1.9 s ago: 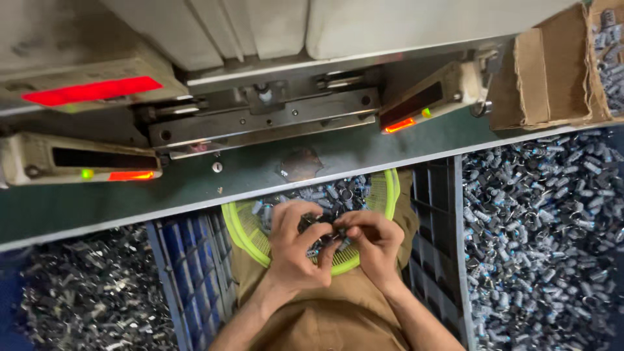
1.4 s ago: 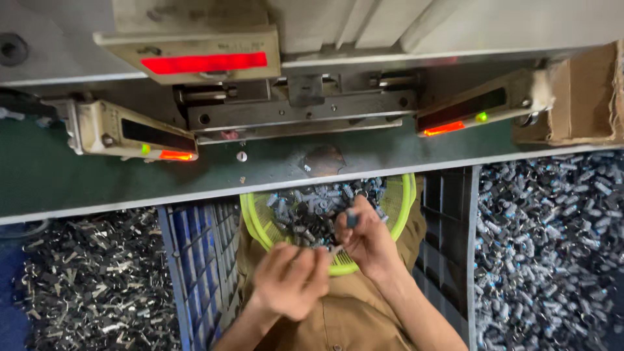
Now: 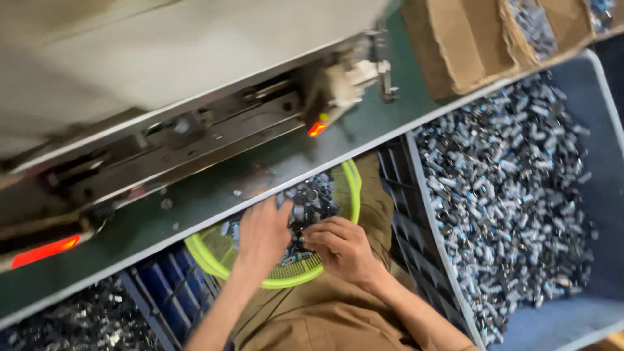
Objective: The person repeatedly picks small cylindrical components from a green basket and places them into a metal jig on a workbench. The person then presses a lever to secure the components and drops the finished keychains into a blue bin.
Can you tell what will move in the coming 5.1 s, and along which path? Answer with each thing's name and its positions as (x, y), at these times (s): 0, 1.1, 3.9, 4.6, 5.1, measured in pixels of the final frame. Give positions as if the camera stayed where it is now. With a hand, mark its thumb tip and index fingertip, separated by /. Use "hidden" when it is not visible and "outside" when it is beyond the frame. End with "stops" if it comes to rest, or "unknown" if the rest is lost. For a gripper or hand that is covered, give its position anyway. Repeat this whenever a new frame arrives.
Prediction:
grey and blue lock cylinder: hidden hidden hidden (245, 209) (279, 140)
black-headed keys on a ring: hidden hidden (175, 287) (211, 256) outside
left hand: (281, 221)/(290, 203) (277, 268)/(273, 259) (170, 282)/(194, 271) (226, 254)/(217, 246) outside/(119, 331)
right hand: (312, 240)/(309, 237) (300, 229)/(307, 217) (208, 185)/(202, 167) (241, 192)/(232, 182) (255, 142)/(247, 116)

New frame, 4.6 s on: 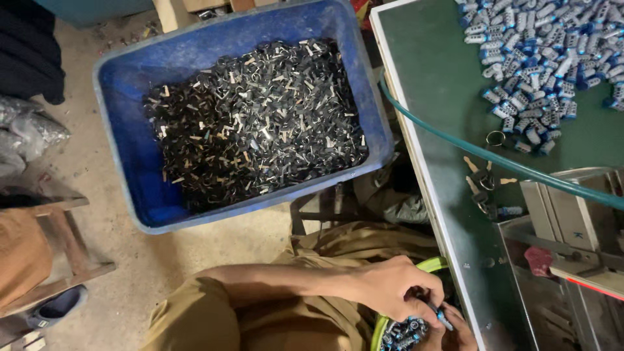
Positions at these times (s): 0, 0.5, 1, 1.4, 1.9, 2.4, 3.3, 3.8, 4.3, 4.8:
grey and blue lock cylinder: (444, 319) outside outside outside outside hidden hidden hidden hidden hidden
black-headed keys on a ring: (419, 295) (345, 183) hidden hidden hidden hidden hidden hidden hidden hidden
left hand: (428, 320)/(430, 305) (342, 188)/(374, 215) (324, 244)/(320, 244) (305, 256)/(302, 263) (298, 258)/(307, 264) (304, 266)/(323, 265) outside outside outside outside
right hand: (447, 303)/(452, 289) (511, 340)/(536, 334) unknown

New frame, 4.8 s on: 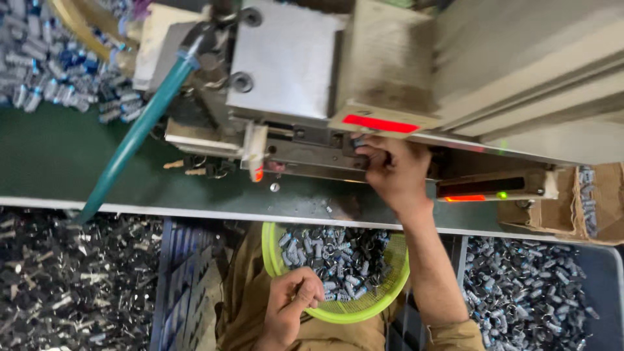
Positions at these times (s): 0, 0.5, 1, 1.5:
grey and blue lock cylinder: hidden (312, 275) (317, 275) (358, 229)
left hand: (315, 281)/(318, 298) (304, 281)/(299, 269) (311, 286)/(307, 275) (207, 292)/(243, 295)
right hand: (371, 141)/(366, 134) (315, 280)/(315, 271) (317, 275)/(326, 264) (357, 226)/(373, 224)

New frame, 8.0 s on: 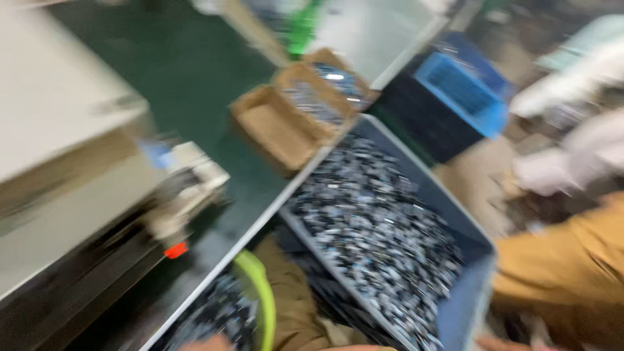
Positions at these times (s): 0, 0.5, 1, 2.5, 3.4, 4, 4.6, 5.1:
grey and blue lock cylinder: hidden hidden hidden (93, 284) (60, 291) (37, 295) hidden hidden
grey and blue lock cylinder: hidden hidden hidden hidden outside outside outside (35, 303)
left hand: (212, 350)/(208, 340) outside outside outside outside outside outside outside
right hand: outside (94, 299)/(85, 294) (92, 331)/(72, 335) (91, 295)/(89, 290) outside outside outside/(181, 341) (63, 289)/(37, 300)

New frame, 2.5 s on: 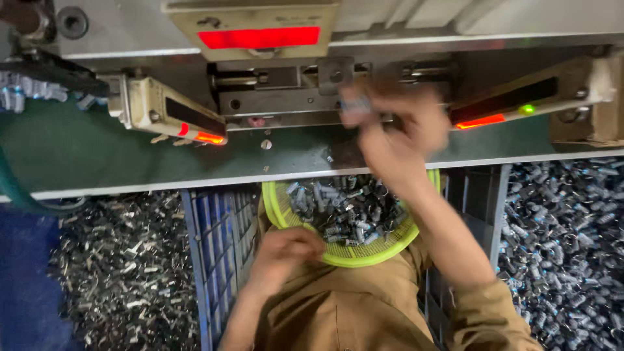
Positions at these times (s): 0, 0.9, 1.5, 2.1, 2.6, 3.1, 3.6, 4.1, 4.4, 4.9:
grey and blue lock cylinder: (356, 103) (337, 90) (324, 81) hidden hidden hidden hidden hidden hidden hidden
grey and blue lock cylinder: hidden (332, 232) (345, 226) (348, 208) (325, 86) (330, 82) (330, 82) hidden hidden hidden
black-headed keys on a ring: hidden (322, 224) (336, 236) (319, 228) hidden hidden hidden hidden hidden hidden
grey and blue lock cylinder: hidden hidden hidden hidden hidden (334, 225) (354, 220) (364, 151) (335, 78) (323, 84)
left hand: (311, 254)/(313, 245) (321, 235)/(324, 216) (336, 239)/(339, 229) (314, 237)/(316, 231) (305, 238)/(315, 240) (316, 232)/(316, 230) (345, 227)/(341, 219) (293, 235)/(305, 228) (325, 216)/(325, 208) (340, 216)/(338, 211)
right hand: (364, 110)/(376, 105) (341, 229)/(339, 210) (354, 219)/(356, 211) (348, 207)/(356, 196) (347, 90)/(338, 83) (335, 227)/(335, 215) (353, 223)/(368, 215) (367, 154)/(380, 143) (352, 84)/(344, 76) (377, 182)/(375, 178)

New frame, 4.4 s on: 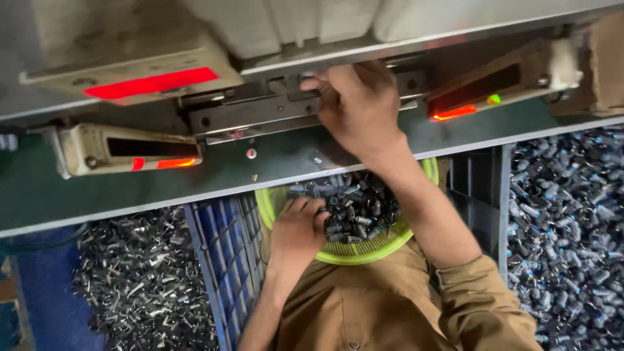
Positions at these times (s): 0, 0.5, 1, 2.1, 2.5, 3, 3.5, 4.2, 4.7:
grey and blue lock cylinder: (308, 76) (296, 83) (296, 83) hidden hidden hidden hidden hidden hidden
grey and blue lock cylinder: hidden hidden (343, 222) (359, 219) (335, 127) (279, 83) (293, 79) hidden hidden
black-headed keys on a ring: hidden hidden (337, 222) (293, 265) hidden hidden hidden hidden hidden
grey and blue lock cylinder: hidden hidden hidden hidden hidden hidden hidden (356, 224) (364, 213)
black-headed keys on a ring: hidden hidden hidden hidden hidden hidden hidden (336, 225) (342, 246)
left hand: (323, 214)/(321, 206) (341, 211)/(339, 206) (334, 223)/(333, 218) (329, 260)/(326, 251) (330, 229)/(326, 215) (318, 193)/(319, 187) (330, 185)/(326, 180) (342, 231)/(338, 217) (349, 242)/(343, 237)
right hand: (326, 80)/(315, 74) (364, 178)/(361, 175) (355, 236)/(360, 208) (361, 216)/(371, 211) (352, 130)/(354, 124) (333, 104)/(305, 74) (368, 204)/(366, 206) (362, 223)/(362, 217) (362, 218)/(374, 208)

